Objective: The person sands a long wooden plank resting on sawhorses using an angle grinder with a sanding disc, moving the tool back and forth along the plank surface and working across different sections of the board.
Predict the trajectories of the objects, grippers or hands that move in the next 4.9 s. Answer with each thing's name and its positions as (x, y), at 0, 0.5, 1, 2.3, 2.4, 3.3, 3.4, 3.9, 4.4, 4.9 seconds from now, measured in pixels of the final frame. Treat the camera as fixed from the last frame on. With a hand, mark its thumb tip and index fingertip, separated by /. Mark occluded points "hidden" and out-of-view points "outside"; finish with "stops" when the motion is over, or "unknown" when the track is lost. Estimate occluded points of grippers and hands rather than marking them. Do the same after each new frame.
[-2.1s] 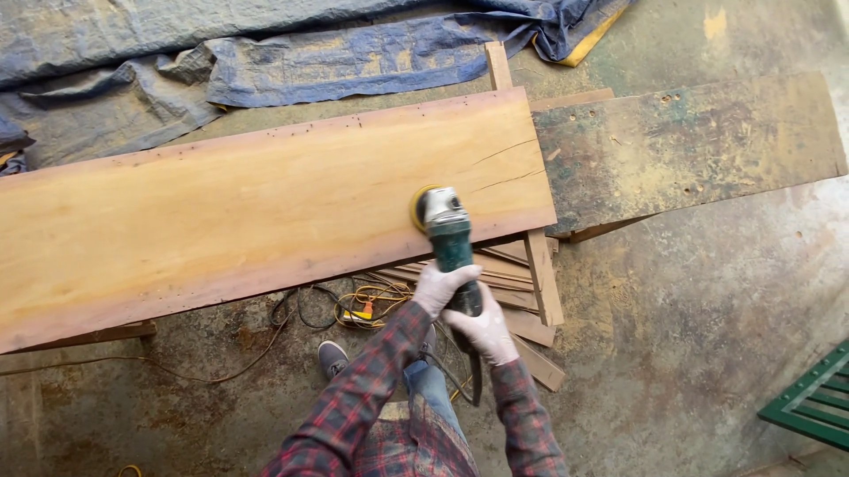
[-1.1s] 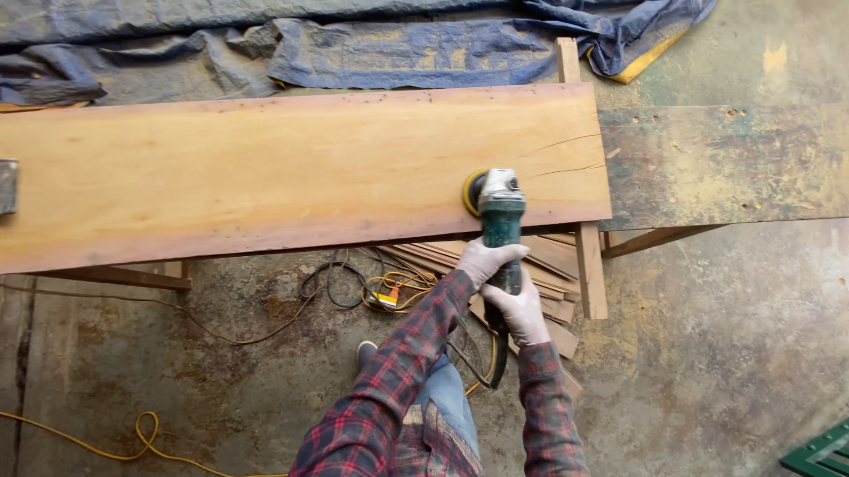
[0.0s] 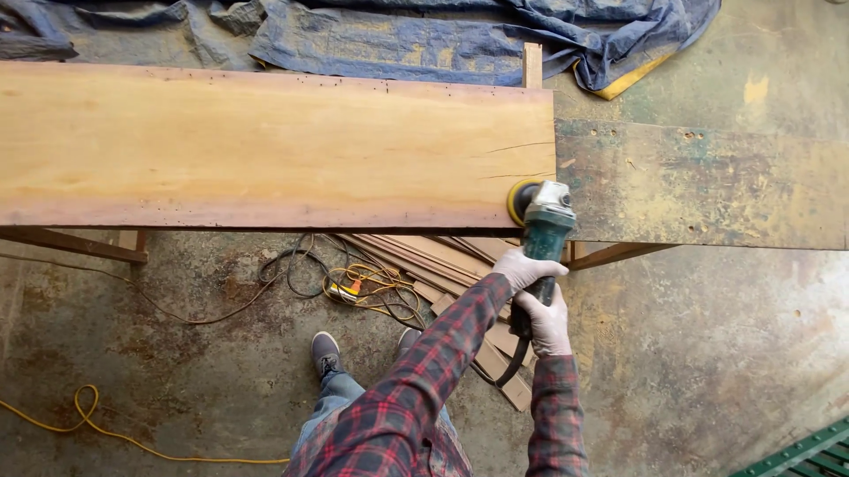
green angle grinder with yellow sanding disc: (543, 246) (515, 240) (414, 233) (511, 236) (484, 232) (535, 240) (548, 239) (468, 242) (419, 238) (533, 245)
left hand: (563, 271)/(550, 267) (534, 268)/(525, 264) (436, 253)/(431, 252) (531, 257)/(514, 249) (509, 252)/(497, 245) (558, 265)/(538, 259) (570, 269)/(551, 259) (490, 264)/(480, 258) (444, 253)/(434, 250) (555, 269)/(536, 260)
right hand: (518, 293)/(530, 284) (491, 289)/(505, 279) (401, 293)/(419, 271) (490, 282)/(502, 271) (465, 283)/(478, 270) (513, 286)/(523, 277) (522, 282)/(532, 273) (450, 294)/(466, 281) (412, 299)/(426, 278) (510, 293)/(522, 280)

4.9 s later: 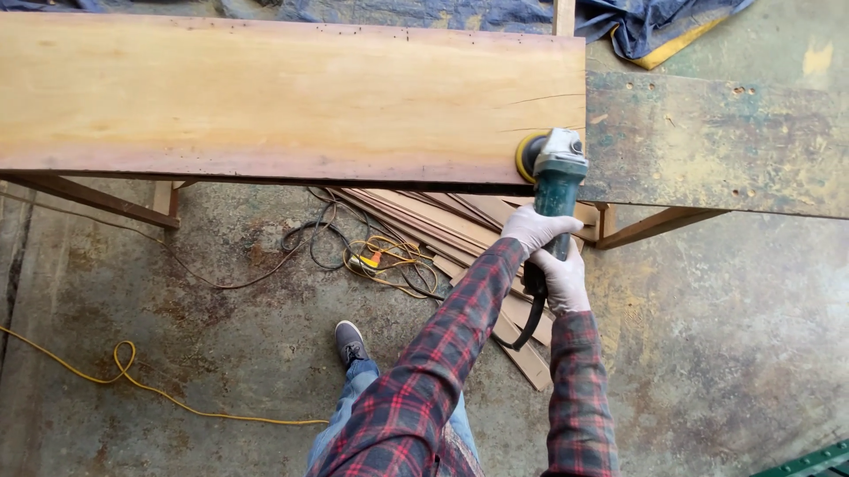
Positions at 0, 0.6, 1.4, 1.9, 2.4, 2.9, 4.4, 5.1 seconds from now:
green angle grinder with yellow sanding disc: (554, 201) (468, 206) (547, 215) (557, 208) (377, 181) (379, 186) (542, 188) (356, 146)
left hand: (578, 225)/(558, 220) (490, 229)/(480, 225) (568, 243)/(550, 239) (582, 234)/(561, 228) (406, 196)/(401, 197) (407, 202)/(403, 202) (564, 216)/(547, 216) (384, 161)/(382, 169)
right hand: (529, 248)/(543, 237) (448, 260)/(466, 246) (522, 264)/(534, 253) (537, 257)/(548, 248) (372, 237)/(387, 223) (374, 243)/(388, 228) (517, 234)/(529, 226) (353, 202)/(373, 185)

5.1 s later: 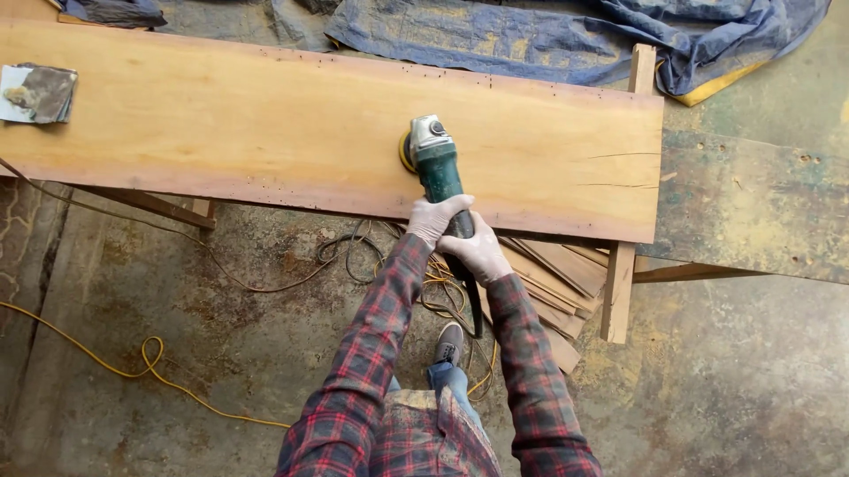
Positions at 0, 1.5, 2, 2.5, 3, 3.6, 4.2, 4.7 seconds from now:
green angle grinder with yellow sanding disc: (440, 182) (541, 158) (427, 111) (534, 105) (650, 132) (483, 94) (343, 95) (537, 115)
left hand: (467, 199)/(457, 203) (553, 189)/(530, 183) (455, 133)/(441, 139) (559, 134)/(536, 144) (673, 169)/(633, 166) (506, 125)/(483, 132) (372, 116)/(369, 128) (558, 142)/(530, 150)
right hand: (438, 241)/(452, 222) (518, 190)/(528, 186) (424, 159)/(434, 158) (523, 152)/(526, 162) (627, 166)/(629, 171) (465, 139)/(476, 146) (333, 141)/(353, 136) (518, 156)/(522, 166)

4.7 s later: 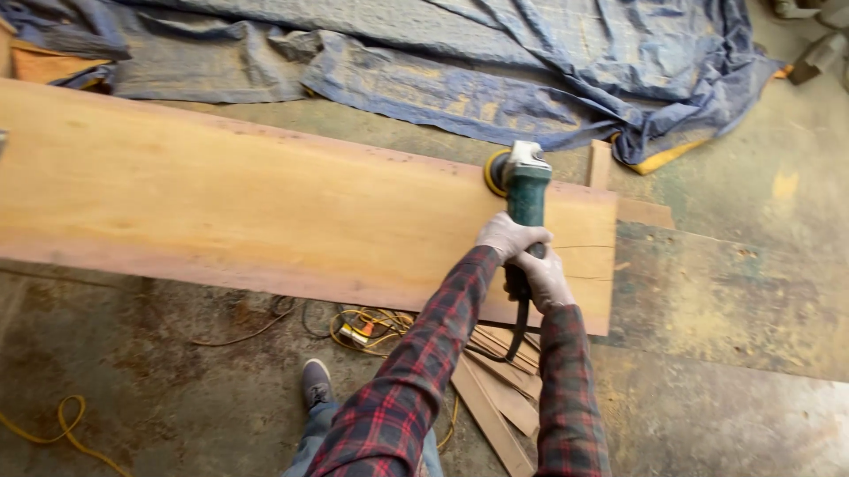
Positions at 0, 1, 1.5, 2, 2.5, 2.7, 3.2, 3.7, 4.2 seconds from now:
green angle grinder with yellow sanding disc: (525, 205) (468, 194) (238, 175) (211, 173) (385, 178) (437, 199) (311, 183) (375, 193) (364, 199)
left hand: (546, 233)/(518, 233) (493, 221)/(470, 218) (274, 194)/(275, 203) (249, 188)/(251, 195) (413, 205)/(397, 214) (457, 225)/(439, 221) (341, 207)/(337, 216) (403, 220)/(388, 215) (391, 223)/(382, 223)
right hand: (507, 250)/(511, 256) (454, 240)/(464, 239) (232, 233)/(253, 222) (205, 228)/(236, 209) (371, 230)/(386, 227) (416, 243)/(428, 245) (297, 235)/(314, 231) (348, 241)/(365, 241) (352, 250)/(373, 240)

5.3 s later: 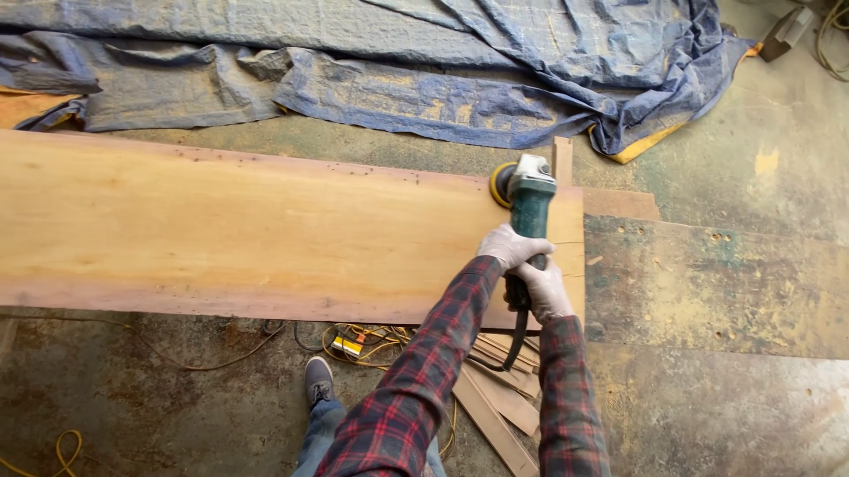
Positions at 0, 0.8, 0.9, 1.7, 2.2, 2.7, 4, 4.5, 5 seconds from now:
green angle grinder with yellow sanding disc: (528, 217) (475, 209) (500, 213) (529, 218) (350, 188) (281, 211) (458, 259) (491, 293) (451, 270)
left hand: (549, 248)/(524, 244) (500, 235)/(478, 240) (523, 242)/(500, 245) (549, 251)/(528, 246) (377, 214)/(368, 219) (307, 221)/(309, 226) (480, 281)/(467, 275) (513, 313)/(495, 302) (475, 293)/(462, 283)
right hand: (510, 260)/(513, 261) (464, 260)/(473, 261) (487, 263)/(494, 265) (511, 260)/(514, 264) (331, 239)/(347, 238) (274, 272)/(296, 250) (442, 321)/(456, 306) (468, 346)/(478, 329) (436, 334)/(449, 318)

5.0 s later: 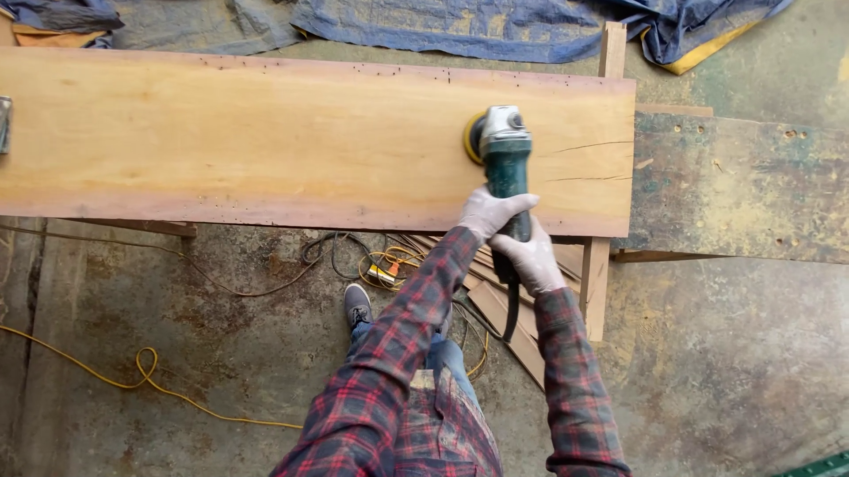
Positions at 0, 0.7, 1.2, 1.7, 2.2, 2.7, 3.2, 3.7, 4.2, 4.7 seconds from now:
green angle grinder with yellow sanding disc: (505, 178) (514, 185) (505, 182) (544, 189) (541, 184) (521, 172) (308, 162) (453, 164) (356, 171) (500, 186)
left hand: (532, 199)/(515, 195) (535, 211)/(515, 205) (530, 205)/(514, 201) (568, 212)/(546, 208) (565, 207)/(547, 204) (550, 186)/(530, 181) (335, 166)/(334, 171) (476, 181)/(466, 181) (380, 182)/(378, 181) (519, 198)/(508, 195)
right hand: (494, 239)/(505, 226) (497, 243)/(509, 230) (494, 242)/(505, 229) (525, 241)/(533, 229) (525, 239)/(535, 231) (500, 224)/(511, 216) (311, 221)/(334, 200) (428, 214)/(440, 194) (345, 221)/(359, 197) (494, 212)/(490, 207)

